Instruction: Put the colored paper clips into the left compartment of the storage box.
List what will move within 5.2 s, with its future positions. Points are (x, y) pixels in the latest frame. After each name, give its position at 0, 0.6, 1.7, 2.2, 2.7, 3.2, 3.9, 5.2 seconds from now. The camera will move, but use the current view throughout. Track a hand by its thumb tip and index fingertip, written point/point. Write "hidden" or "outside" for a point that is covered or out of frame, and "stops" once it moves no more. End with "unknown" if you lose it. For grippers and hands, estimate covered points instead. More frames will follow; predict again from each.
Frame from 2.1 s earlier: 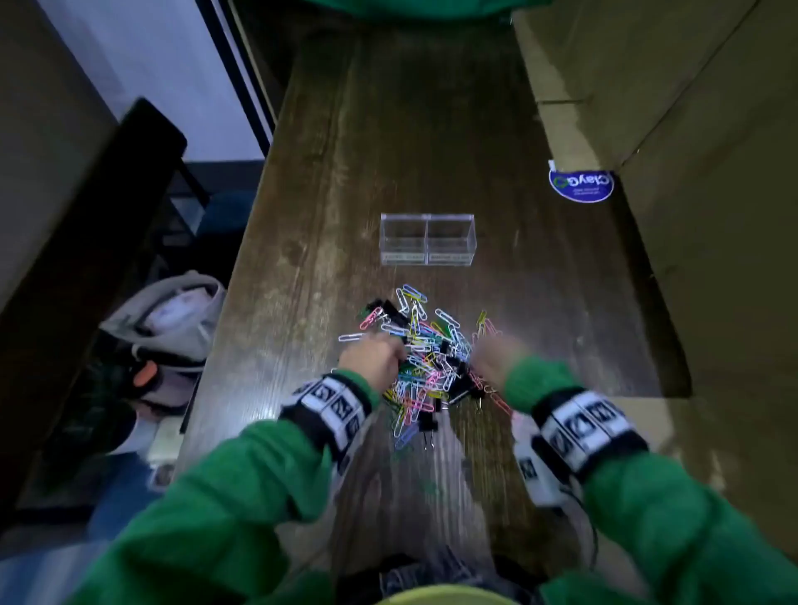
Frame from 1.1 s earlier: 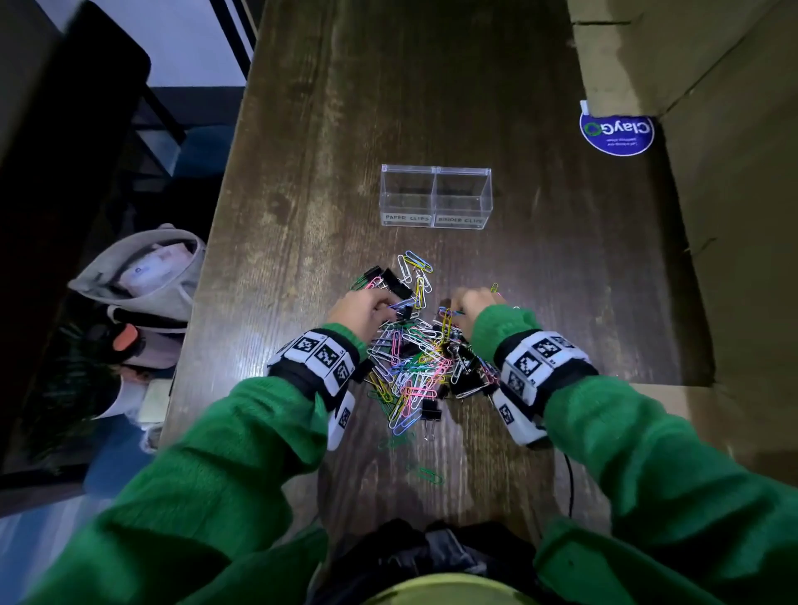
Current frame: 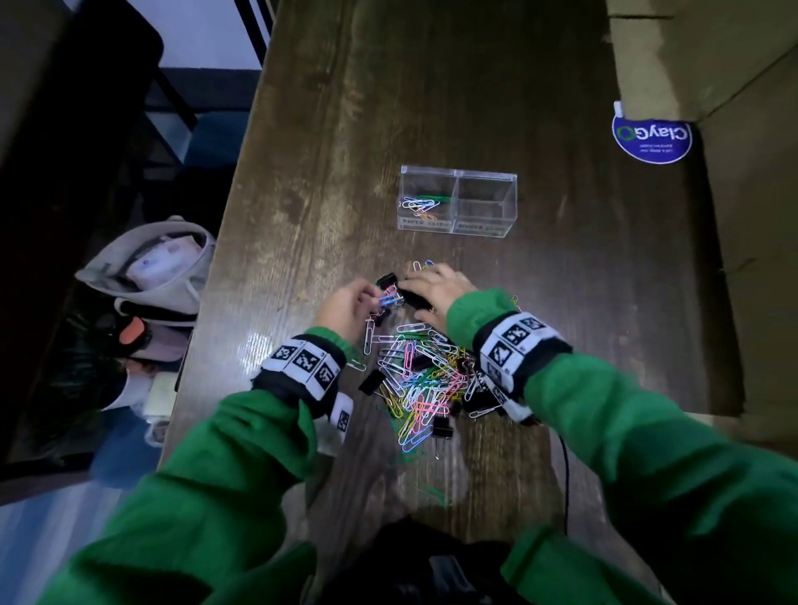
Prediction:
bunch of blue, white and yellow paper clips: (424, 267) (434, 289) hidden (426, 189) hidden hidden hidden hidden
pink paper clip: hidden hidden hidden hidden (422, 171) (432, 207) hidden hidden
white paper clips: hidden hidden hidden hidden (411, 304) (411, 304) (404, 301) (404, 242)
yellow paper clip: hidden hidden hidden hidden hidden hidden (464, 324) (443, 194)
left hand: (376, 299)/(382, 300) (396, 319)/(404, 307) (394, 334)/(400, 316) (403, 342)/(407, 337) (417, 188)/(416, 175) (401, 212)/(424, 211) (399, 296)/(401, 295) (398, 247)/(401, 236)
right hand: (418, 310)/(402, 282) (414, 304)/(410, 284) (442, 329)/(425, 306) (438, 186)/(429, 185) (490, 233)/(473, 230) (469, 297)/(455, 295) (473, 323)/(468, 307) (445, 177)/(439, 168)

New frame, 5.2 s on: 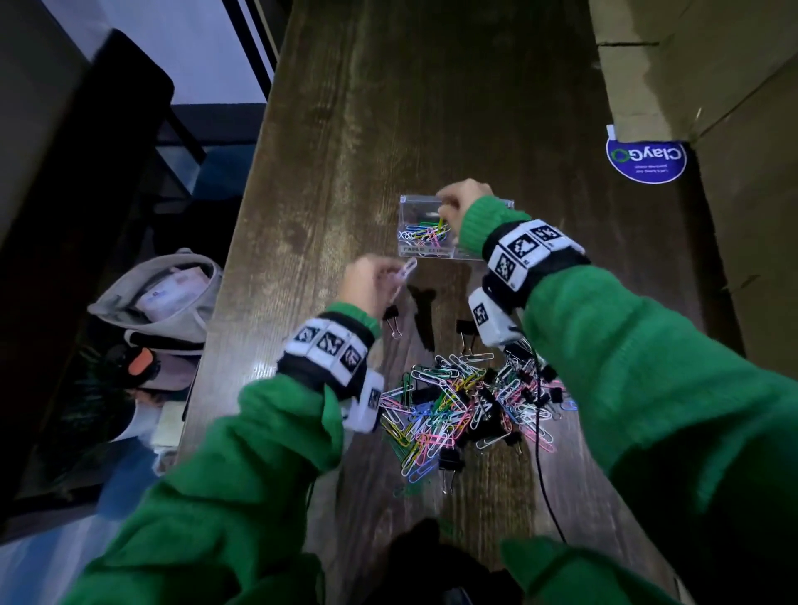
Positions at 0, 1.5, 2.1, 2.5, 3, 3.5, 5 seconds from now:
bunch of white paper clips: hidden (462, 362) (464, 365) (449, 252) (426, 232) hidden hidden
bunch of green and white paper clips: hidden hidden hidden hidden (412, 294) hidden (429, 238)
left hand: (399, 276)/(401, 265) (382, 326)/(374, 294) (435, 373)/(446, 356) (404, 363)/(410, 352) (407, 295)/(416, 286) (433, 215)/(432, 204) (464, 330)/(460, 337)
right hand: (443, 207)/(437, 197) (460, 373)/(459, 351) (475, 367)/(470, 357) (472, 251)/(469, 255) (478, 212)/(464, 210) (557, 320)/(542, 316) (539, 308)/(548, 309)

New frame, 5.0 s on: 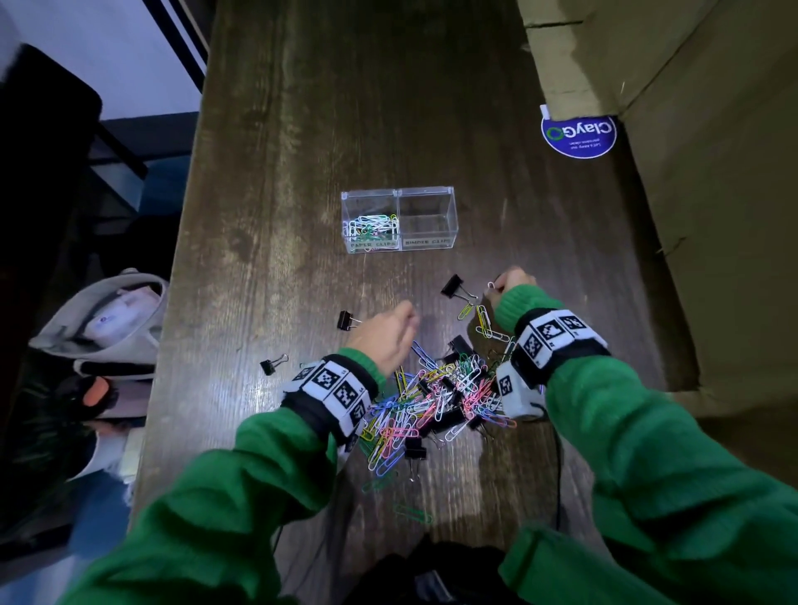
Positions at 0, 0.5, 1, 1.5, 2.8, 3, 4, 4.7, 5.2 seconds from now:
bunch of white and yellow paper clips: (491, 287) (482, 315) (470, 308) (400, 220) hidden hidden hidden hidden hidden
blue paper clip: (423, 355) (423, 357) (375, 204) hidden hidden hidden hidden hidden hidden
pale paper clips: hidden hidden hidden hidden (392, 342) (406, 330) hidden hidden hidden
yellow paper clip: hidden hidden hidden hidden (456, 312) (456, 312) hidden (459, 311) (491, 311)
left hand: (415, 319)/(413, 327) (423, 354)/(415, 346) (375, 206)/(381, 202) (316, 246)/(335, 240) (311, 375)/(318, 375) (321, 374)/(323, 376) (345, 246)/(342, 249) (422, 335)/(439, 327) (403, 333)/(413, 328)
right hand: (489, 289)/(499, 290) (481, 318)/(503, 315) (464, 311)/(472, 315) (398, 221)/(404, 221) (395, 341)/(391, 336) (407, 340)/(397, 333) (395, 201)/(382, 183) (467, 314)/(459, 306) (497, 316)/(492, 309)

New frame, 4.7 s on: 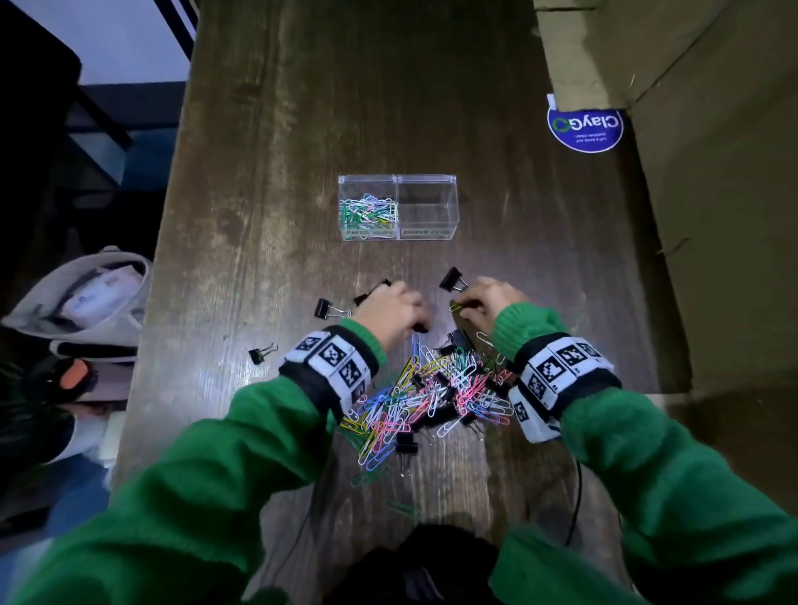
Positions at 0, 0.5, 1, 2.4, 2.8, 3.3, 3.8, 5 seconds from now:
yellow paper clip: (456, 306) (489, 306) hidden (386, 195) (386, 195) (386, 195) hidden hidden
bunch of blue and white paper clips: hidden hidden hidden hidden hidden (396, 395) (380, 214) hidden
bunch of multicolored paper clips: hidden hidden hidden hidden hidden (369, 404) (368, 401) (367, 204)
left hand: (417, 328)/(435, 321) (398, 326)/(409, 320) (423, 373)/(406, 369) (357, 358)/(364, 348) (384, 427)/(371, 386) (384, 417)/(375, 391) (368, 412)/(375, 394) (360, 196)/(363, 187)
right hand: (464, 309)/(457, 299) (494, 312)/(490, 304) (491, 341)/(487, 337) (404, 373)/(391, 353) (400, 409)/(385, 379) (409, 386)/(394, 370) (393, 219)/(395, 206) (461, 344)/(446, 342)

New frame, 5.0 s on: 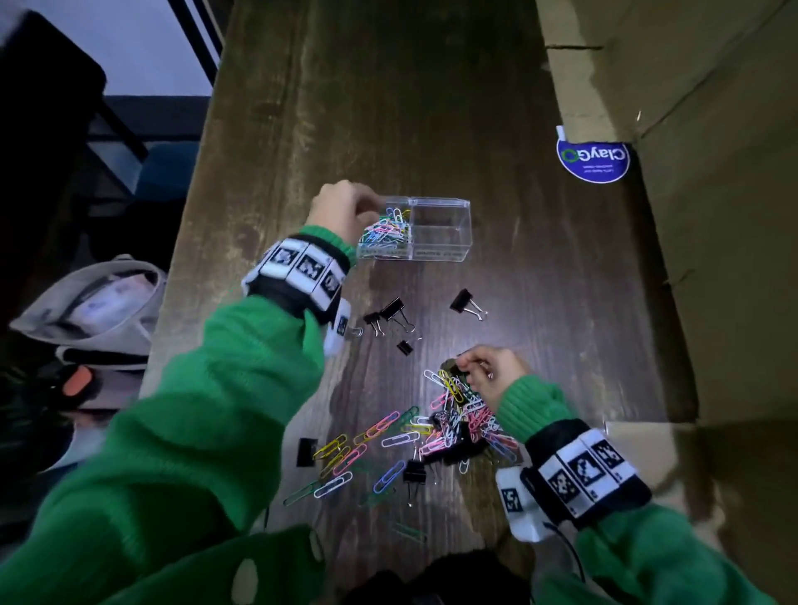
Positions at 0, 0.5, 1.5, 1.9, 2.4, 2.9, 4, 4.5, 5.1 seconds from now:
bunch of pink and yellow paper clips: hidden (370, 431) (404, 360) (381, 194) hidden hidden hidden hidden hidden
bunch of yellow and pink paper clips: hidden (337, 450) (349, 425) (353, 418) (357, 411) (361, 403) (365, 398) hidden hidden
left hand: (378, 218)/(381, 209) (356, 473)/(355, 427) (349, 412)/(362, 401) (341, 394)/(360, 394) (390, 399)/(368, 379) (359, 402)/(356, 396) (370, 396)/(369, 402) (395, 207)/(386, 206) (306, 388)/(317, 386)
right hand: (472, 365)/(457, 363) (383, 440)/(366, 413) (408, 362)/(402, 364) (393, 200)/(388, 200) (404, 337)/(396, 339) (381, 480)/(376, 446) (385, 472)/(390, 451) (449, 343)/(450, 341) (396, 208)/(380, 198)

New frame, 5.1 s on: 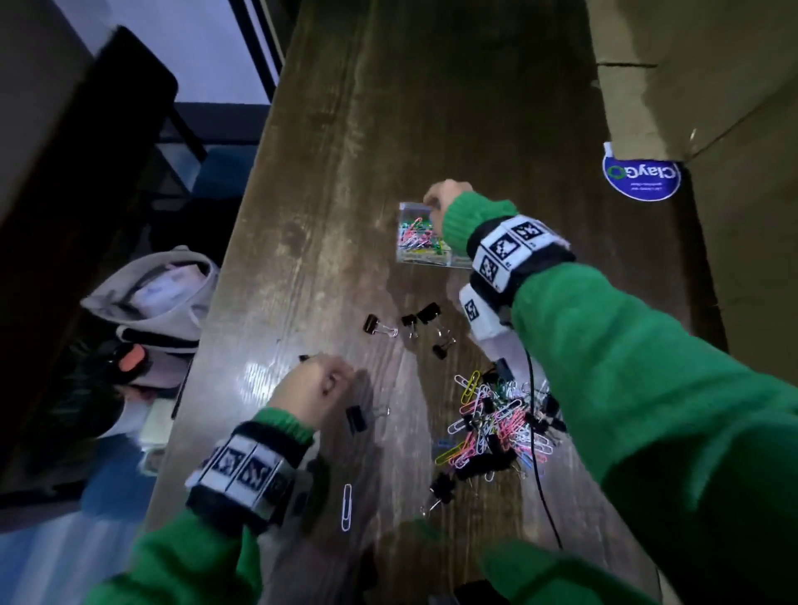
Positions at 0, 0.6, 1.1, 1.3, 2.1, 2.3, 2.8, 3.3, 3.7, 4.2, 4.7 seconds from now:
bunch of yellow and white paper clips: hidden hidden hidden hidden hidden (443, 449) (444, 445) (426, 411) (438, 429) (445, 419) (439, 218)
bunch of pink paper clips: hidden hidden hidden hidden hidden hidden hidden (441, 453) (472, 439) (435, 220) hidden
left hand: (341, 381)/(351, 381) (334, 486)/(336, 455) (339, 479)/(328, 480) (362, 503)/(341, 483) (452, 457)/(449, 422) (437, 449)/(434, 429) (442, 456)/(434, 438) (426, 435)/(412, 427) (437, 453)/(420, 436) (431, 422)/(429, 414) (437, 240)/(420, 218)
right hand: (440, 215)/(424, 205) (434, 471)/(419, 470) (443, 535)/(414, 509) (441, 519)/(423, 503) (469, 461)/(456, 437) (476, 459)/(462, 438) (482, 465)/(472, 454) (440, 460)/(450, 437) (474, 432)/(486, 438) (434, 229)/(430, 219) (521, 294)/(508, 294)

